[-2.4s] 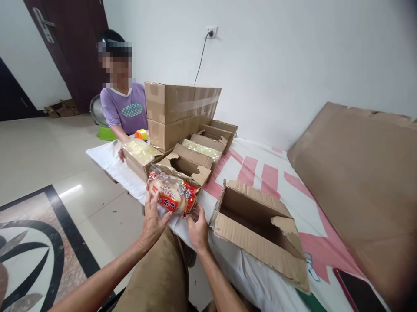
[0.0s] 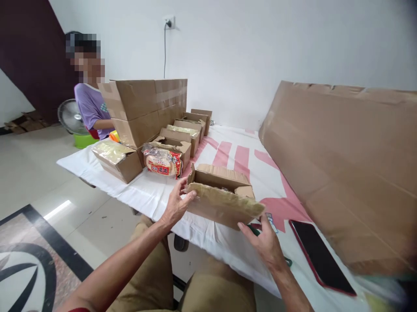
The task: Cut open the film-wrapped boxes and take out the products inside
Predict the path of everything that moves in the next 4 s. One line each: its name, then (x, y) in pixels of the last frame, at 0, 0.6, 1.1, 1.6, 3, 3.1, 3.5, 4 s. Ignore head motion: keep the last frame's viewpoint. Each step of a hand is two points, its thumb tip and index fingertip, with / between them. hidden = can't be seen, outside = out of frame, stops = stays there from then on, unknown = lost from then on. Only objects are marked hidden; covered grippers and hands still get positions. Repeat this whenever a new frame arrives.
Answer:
open cardboard box with torn flaps: (222, 198) (161, 174) (157, 172) (157, 171) stops
film-wrapped cardboard box: (117, 159) (117, 159) (117, 159) (117, 159) (107, 205) (130, 216) (221, 206) (224, 201)
left hand: (196, 192)/(191, 178) (137, 174)/(136, 168) (134, 182)/(126, 175) (144, 193)/(137, 177) (67, 210)/(70, 204) (97, 227)/(100, 212) (192, 222)/(187, 192) (143, 199)/(135, 187)
right hand: (240, 221)/(247, 208) (183, 198)/(188, 186) (174, 199)/(179, 191) (169, 194)/(174, 191) (132, 242)/(132, 215) unknown

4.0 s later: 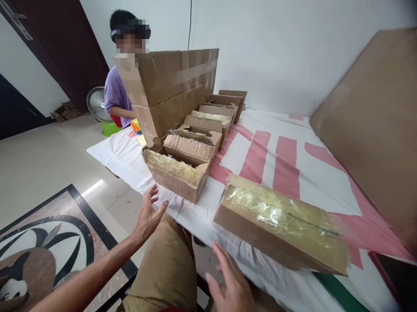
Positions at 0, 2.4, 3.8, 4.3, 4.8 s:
open cardboard box with torn flaps: (179, 169) hidden (193, 144) stops
film-wrapped cardboard box: (280, 224) (280, 224) (280, 224) (264, 221) (235, 214)
green utility knife: (336, 290) (336, 290) (336, 290) (336, 290) (311, 263)
right hand: (213, 270)/(212, 244) (194, 198)/(204, 182) (206, 267)/(193, 251) (293, 266)/(294, 249) (309, 266)/(308, 252)

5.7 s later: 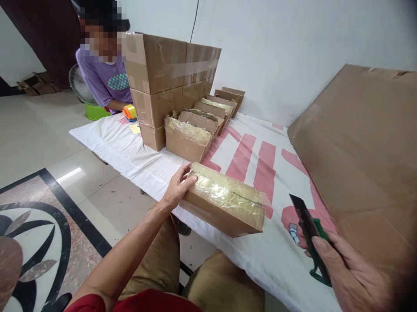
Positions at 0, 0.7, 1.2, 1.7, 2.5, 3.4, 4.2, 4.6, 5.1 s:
film-wrapped cardboard box: (223, 199) (218, 200) (219, 202) (222, 201) (223, 202) (233, 207) (226, 191) (227, 196) (229, 202)
green utility knife: (313, 238) (217, 181) (221, 186) (261, 207) (318, 230) (285, 258) stops
left hand: (196, 177)/(193, 164) (193, 183)/(196, 166) (193, 183)/(197, 167) (192, 183)/(196, 169) (193, 182)/(197, 168) (200, 188)/(197, 173) (207, 193)/(193, 169) (190, 191)/(186, 171) (202, 202)/(205, 193)
right hand: (312, 235)/(299, 227) (224, 185)/(219, 183) (231, 190)/(231, 195) (267, 210)/(271, 218) (312, 233)/(301, 227) unknown

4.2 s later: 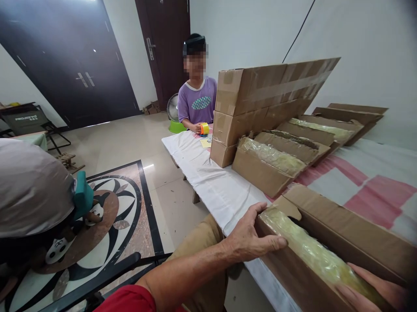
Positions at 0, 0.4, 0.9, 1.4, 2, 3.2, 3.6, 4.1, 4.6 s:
film-wrapped cardboard box: (326, 256) (327, 264) (329, 275) (328, 278) (322, 278) (348, 280) stops
red food pouch with black characters: hidden (312, 267) (312, 267) (293, 254) outside hidden hidden (249, 193) (240, 178)
left hand: (291, 242)/(269, 202) (259, 227)/(256, 201) (279, 250)/(285, 241) (278, 251)/(281, 232) (290, 254)/(282, 215) unknown

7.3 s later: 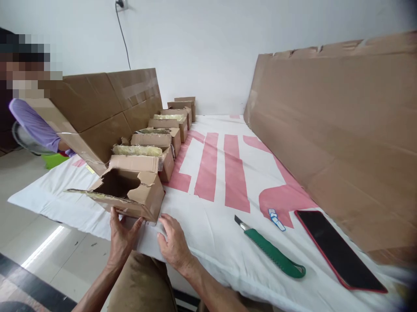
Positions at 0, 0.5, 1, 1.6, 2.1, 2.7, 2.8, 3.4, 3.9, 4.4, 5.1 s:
green utility knife: (270, 249) (270, 249) (270, 249) (270, 249) (270, 249) (270, 249) (270, 249) (270, 249) (256, 243) (282, 259) (303, 276)
right hand: (161, 236)/(155, 220) (157, 239)/(152, 224) (159, 236)/(154, 225) (169, 216)/(168, 205) (156, 226)/(155, 213) (160, 275)/(155, 255) (159, 277)/(155, 255) (156, 286)/(153, 257) (256, 265)/(247, 245) (304, 283)/(285, 259) (295, 278)/(286, 261)

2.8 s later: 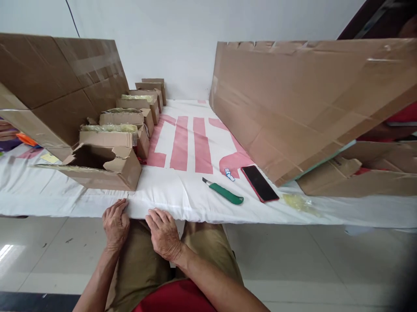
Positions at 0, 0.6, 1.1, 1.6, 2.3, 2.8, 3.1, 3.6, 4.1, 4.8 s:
green utility knife: (223, 192) (223, 192) (217, 189) (235, 197) (244, 201) (254, 205) stops
left hand: (122, 211)/(129, 204) (122, 216)/(128, 207) (122, 220)/(125, 211) (120, 216)/(119, 219) (110, 224)/(112, 229) (143, 205)/(146, 201) (167, 197)/(168, 184) (162, 205)/(163, 192) (164, 183)/(164, 176) (174, 180)/(176, 177)
right hand: (150, 230)/(144, 216) (148, 236)/(142, 217) (218, 201)/(212, 191) (245, 205)/(236, 196) (239, 201)/(235, 195) (207, 216)/(201, 206) (207, 215)/(200, 205) (176, 184)/(174, 174) (167, 188)/(168, 176) (169, 196)/(167, 183)

